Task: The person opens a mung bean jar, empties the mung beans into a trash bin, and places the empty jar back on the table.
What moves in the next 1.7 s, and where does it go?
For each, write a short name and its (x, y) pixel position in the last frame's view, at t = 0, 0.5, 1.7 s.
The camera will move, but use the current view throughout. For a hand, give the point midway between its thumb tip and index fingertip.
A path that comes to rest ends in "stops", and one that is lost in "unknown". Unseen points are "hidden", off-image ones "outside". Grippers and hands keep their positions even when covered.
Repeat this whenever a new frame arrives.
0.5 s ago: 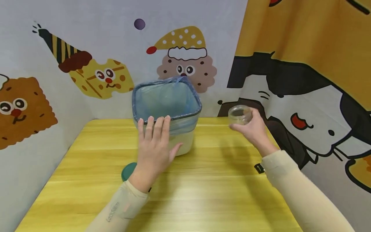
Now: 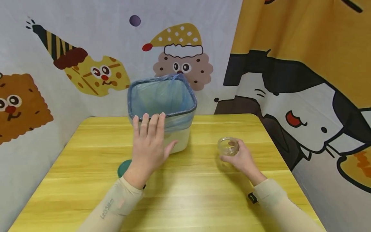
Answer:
clear empty jar: (228, 150) (221, 151) (206, 146)
right hand: (227, 148) (220, 150) (206, 146)

